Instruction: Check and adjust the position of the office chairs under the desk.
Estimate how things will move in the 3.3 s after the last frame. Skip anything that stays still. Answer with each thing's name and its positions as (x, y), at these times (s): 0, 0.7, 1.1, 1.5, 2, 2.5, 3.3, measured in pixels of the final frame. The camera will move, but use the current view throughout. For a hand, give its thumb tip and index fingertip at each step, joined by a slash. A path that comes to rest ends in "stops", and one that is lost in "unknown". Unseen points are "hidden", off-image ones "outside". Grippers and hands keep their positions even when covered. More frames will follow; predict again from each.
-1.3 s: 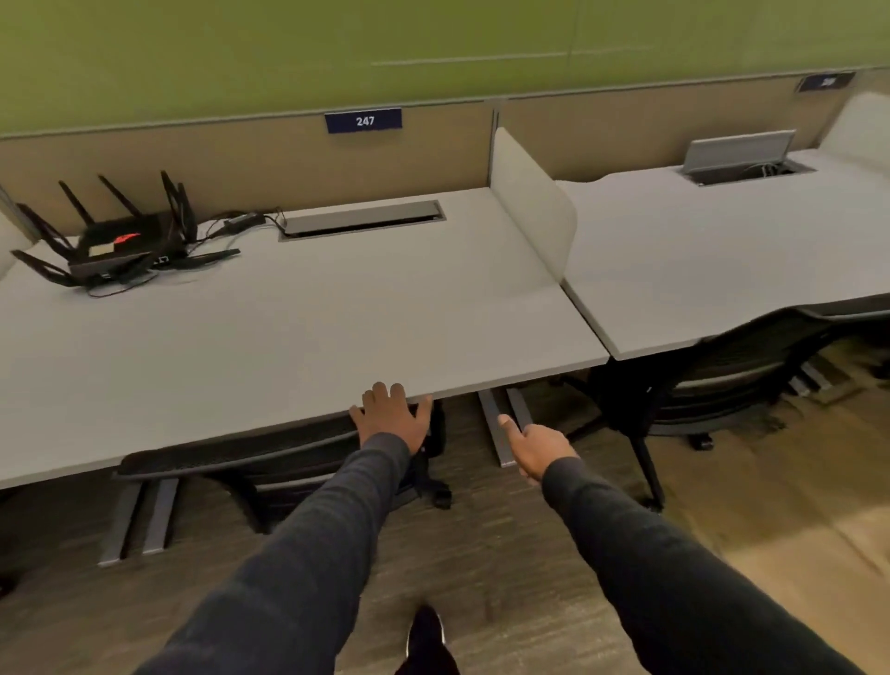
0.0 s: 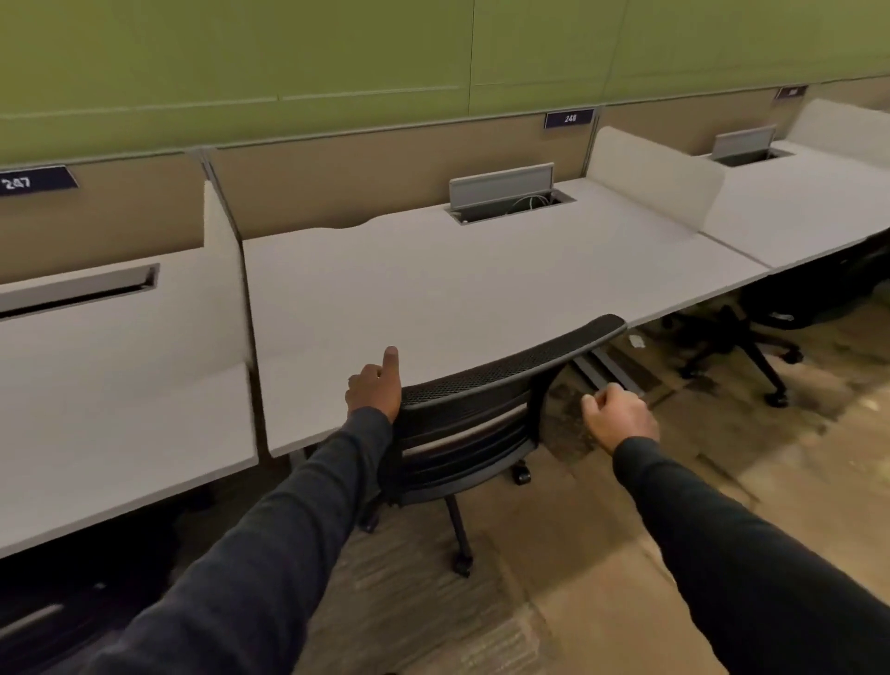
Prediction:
black mesh-back office chair: (470, 425) (471, 439) (481, 441) (517, 437) (554, 416) (568, 403) (563, 398)
left hand: (388, 349)/(383, 376) (390, 344)/(418, 356) (409, 341)/(429, 371) (471, 341)/(491, 372) (525, 320)/(550, 341) (542, 314)/(568, 329) (546, 355)/(535, 358)
right hand: (586, 397)/(595, 408) (611, 286)/(598, 308) (628, 279)/(622, 314) (661, 273)/(662, 305) (694, 255)/(700, 281) (709, 253)/(712, 277) (625, 316)/(624, 317)

